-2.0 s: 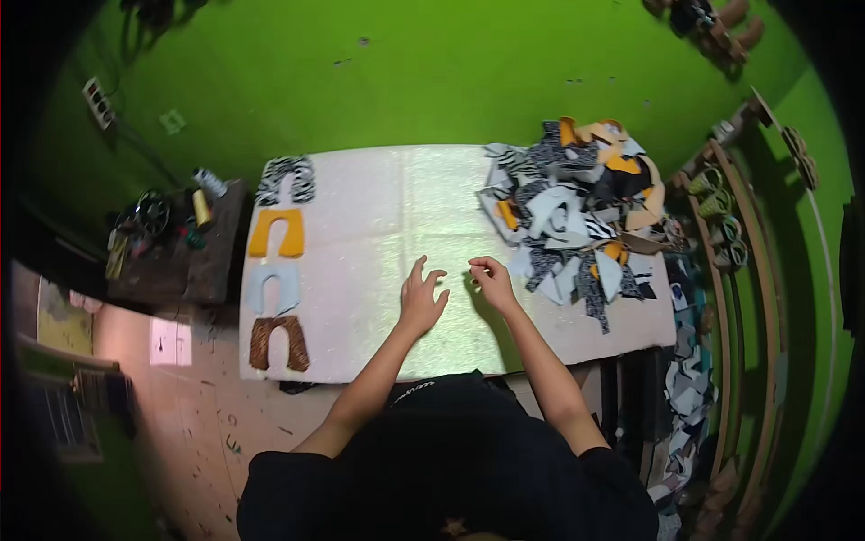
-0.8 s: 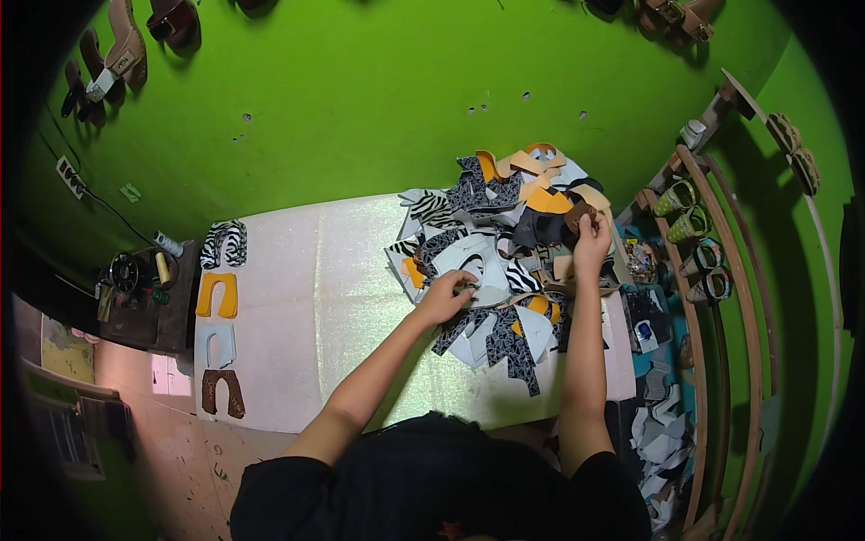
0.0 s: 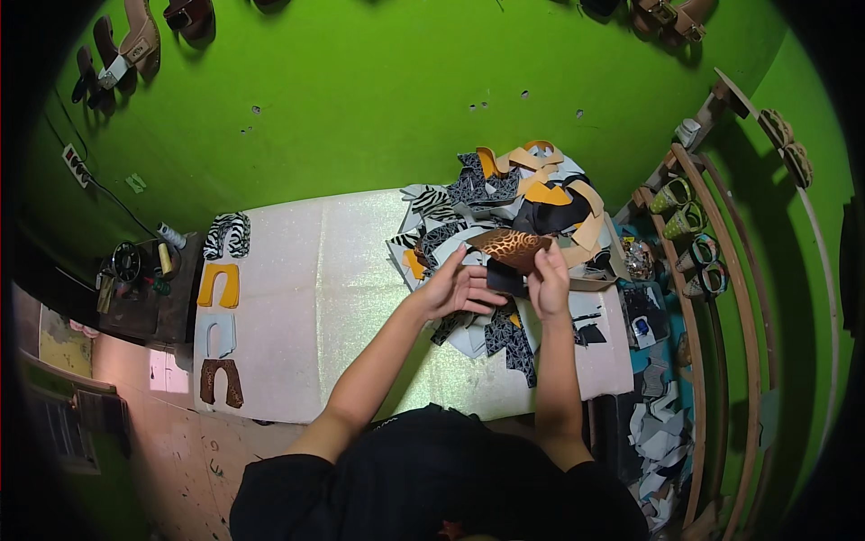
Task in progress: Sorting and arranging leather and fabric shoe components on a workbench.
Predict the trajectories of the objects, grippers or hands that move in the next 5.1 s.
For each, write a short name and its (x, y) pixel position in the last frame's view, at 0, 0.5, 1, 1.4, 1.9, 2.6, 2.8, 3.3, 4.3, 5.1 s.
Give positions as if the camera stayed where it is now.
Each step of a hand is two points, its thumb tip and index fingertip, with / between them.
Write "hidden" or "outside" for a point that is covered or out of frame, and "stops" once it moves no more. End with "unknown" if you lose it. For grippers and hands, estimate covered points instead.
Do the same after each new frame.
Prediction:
leopard-print U-shaped shoe upper: (508, 246) (451, 294) (397, 326) (383, 332) (322, 343) (246, 381) (231, 377) (229, 374) (221, 378) (221, 378)
left hand: (464, 242)/(503, 276) (414, 263)/(454, 277) (413, 304)/(422, 310) (391, 320)/(395, 329) (312, 334)/(318, 330) (231, 376)/(234, 375) (220, 372)/(221, 369) (215, 369)/(212, 365) (246, 357)/(244, 348) (457, 306)/(460, 296)
right hand: (539, 246)/(533, 230) (473, 299)/(473, 298) (456, 317)/(457, 308) (408, 341)/(405, 327) (357, 327)/(353, 326) (267, 367)/(270, 362) (251, 370)/(254, 356) (250, 372)/(249, 364) (275, 379)/(269, 368) (524, 273)/(526, 265)

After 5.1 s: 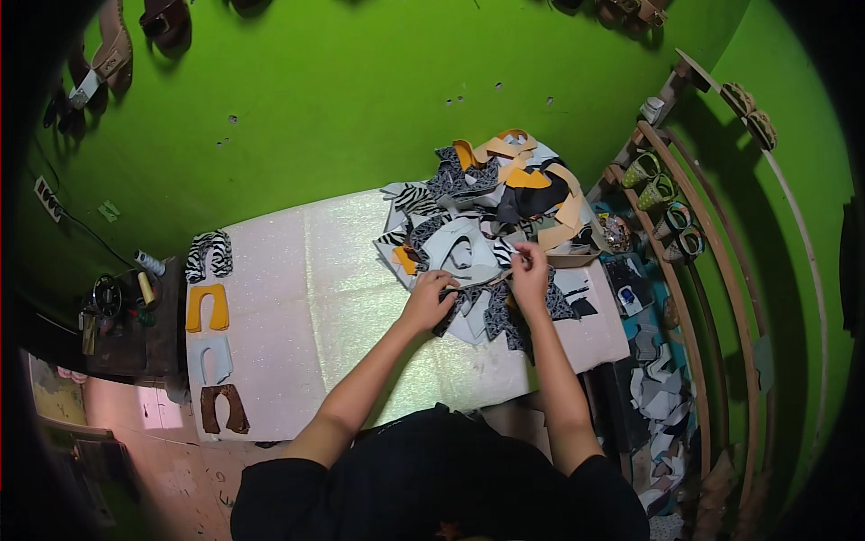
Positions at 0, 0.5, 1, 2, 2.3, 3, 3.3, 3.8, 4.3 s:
yellow U-shaped shoe upper: hidden (568, 201) (506, 182) (473, 237) (453, 248) (378, 291) (341, 331) (309, 330) (291, 367)
yellow U-shaped shoe upper: hidden (568, 206) (506, 185) (480, 247) (448, 282) (400, 333) (411, 329) (313, 365) (305, 342)
left hand: (454, 296)/(456, 286) (499, 266)/(502, 257) (482, 258)/(481, 241) (432, 234)/(465, 243) (415, 250)/(452, 251) (365, 304)/(372, 305) (327, 309)/(330, 299) (306, 319)/(316, 305) (294, 335)/(313, 326)
right hand: (515, 256)/(516, 247) (561, 215)/(578, 216) (516, 206)/(516, 198) (490, 254)/(488, 248) (465, 299)/(463, 287) (422, 341)/(421, 318) (409, 326)/(410, 310) (313, 377)/(303, 363) (309, 328)/(315, 311)

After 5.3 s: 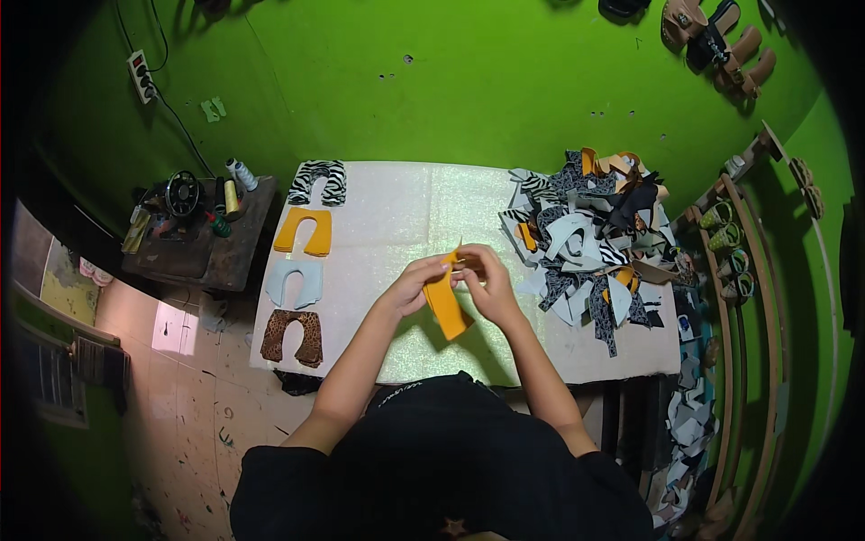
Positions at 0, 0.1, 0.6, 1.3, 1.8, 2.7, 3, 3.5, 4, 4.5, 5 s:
yellow U-shaped shoe upper: (445, 300) (439, 300) (436, 297) (376, 298) (339, 304) (310, 233) (309, 233) hidden hidden hidden hidden
yellow U-shaped shoe upper: (446, 291) (442, 289) (437, 288) (369, 299) (329, 303) (304, 226) stops
left hand: (440, 256)/(458, 258) (444, 269)/(457, 257) (427, 274)/(452, 272) (359, 301)/(372, 299) (319, 320)/(328, 305) (288, 238)/(287, 228) (284, 236)/(284, 224) (326, 244)/(317, 224) (368, 240)/(362, 221) (502, 286)/(506, 269) (573, 281)/(573, 267)
right hand: (466, 269)/(464, 250) (481, 263)/(484, 245) (471, 262)/(467, 265) (405, 272)/(405, 271) (361, 289)/(360, 295) (330, 244)/(332, 230) (337, 243)/(339, 232) (336, 251)/(342, 238) (428, 267)/(431, 259) (512, 277)/(516, 270) (617, 247)/(621, 241)

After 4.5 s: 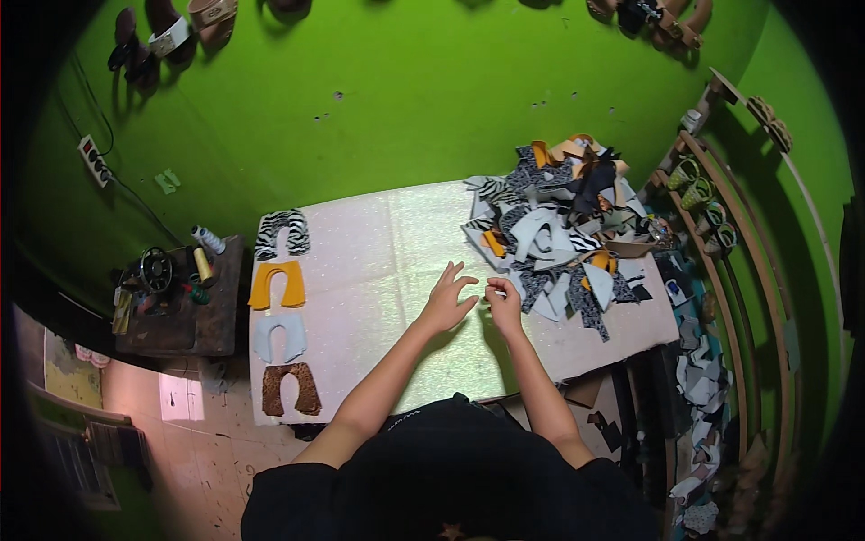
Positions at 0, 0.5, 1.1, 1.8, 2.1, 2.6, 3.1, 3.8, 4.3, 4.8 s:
yellow U-shaped leather piece: hidden hidden hidden (567, 196) (540, 213) (530, 223) (509, 209) (487, 217) (472, 270) (430, 280)
yellow U-shaped leather piece: hidden (573, 149) (573, 149) (573, 149) (573, 149) (573, 149) (546, 148) (553, 172) (492, 261) (430, 271)
leopard-print U-shaped shoe upper: (585, 164) (585, 164) (575, 161) (510, 216) stops
black leather piece: (589, 193) (589, 193) (582, 196) (550, 228) (550, 228) (550, 228) (550, 228) hidden hidden hidden
left hand: (476, 300)/(476, 283) (546, 279)/(545, 264) (536, 261)/(534, 250) (527, 227)/(520, 223) (534, 207)/(545, 213) (522, 216)/(526, 217) (499, 207)/(509, 218) (471, 214)/(474, 216) (463, 233)/(479, 228) (411, 269)/(433, 247)
right hand: (486, 288)/(488, 280) (586, 232)/(589, 225) (583, 171)/(585, 163) (574, 185)/(579, 163) (551, 231)/(546, 225) (563, 175)/(563, 166) (545, 156)/(547, 153) (563, 141)/(561, 140) (494, 219)/(489, 221) (452, 233)/(452, 230)

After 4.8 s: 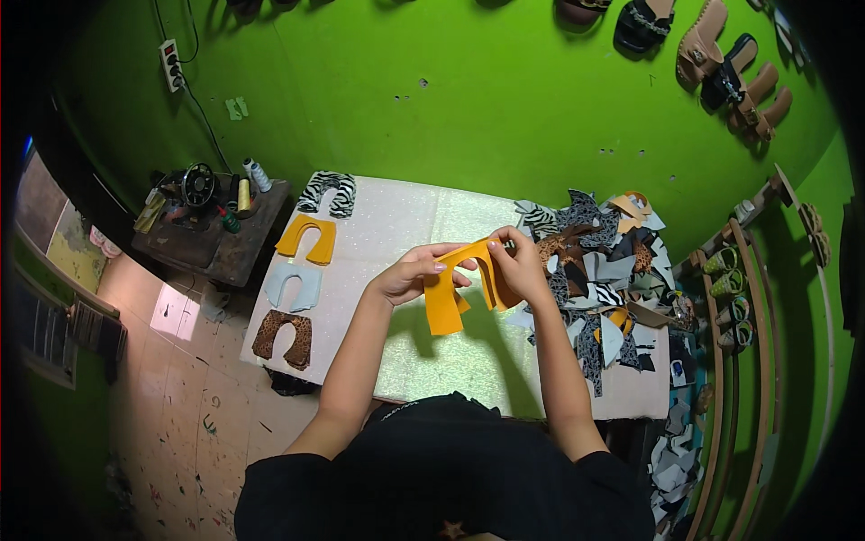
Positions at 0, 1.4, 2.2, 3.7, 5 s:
yellow U-shaped leather piece: (457, 280) (319, 243) hidden hidden hidden
yellow U-shaped leather piece: (461, 270) (312, 233) (314, 230) (317, 233) (310, 234)
left hand: (444, 262)/(471, 250) (299, 238)/(302, 233) (313, 247)/(301, 220) (307, 248)/(298, 225) (319, 243)/(320, 231)
right hand: (492, 244)/(493, 241) (337, 247)/(343, 245) (324, 259)/(328, 233) (321, 271)/(317, 253) (323, 241)/(321, 225)

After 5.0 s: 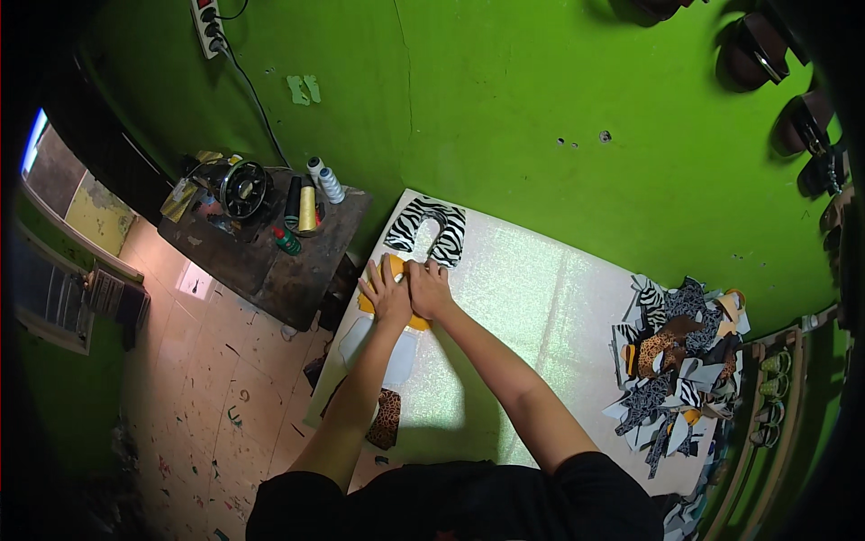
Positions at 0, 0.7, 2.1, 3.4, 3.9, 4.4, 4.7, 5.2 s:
leopard-print U-shaped shoe upper: (654, 349) (654, 349) (654, 349) (652, 355) (599, 411) (575, 424) (546, 432) (512, 435)
black leather piece: hidden hidden (667, 370) (648, 402) (633, 402) (578, 412) (549, 411) (507, 450)
left hand: (406, 287)/(407, 270) (384, 299)/(390, 278) (628, 375)/(626, 367) (650, 360)/(650, 349) (603, 407)/(604, 398) (566, 403)/(579, 407) (545, 412)/(555, 410) (516, 434)/(520, 434)
right hand: (413, 287)/(412, 266) (414, 327)/(415, 300) (647, 391)/(664, 380) (652, 408)/(668, 390) (646, 405)/(646, 402) (578, 443)/(579, 436) (549, 453)/(551, 438) (529, 428)/(531, 411)

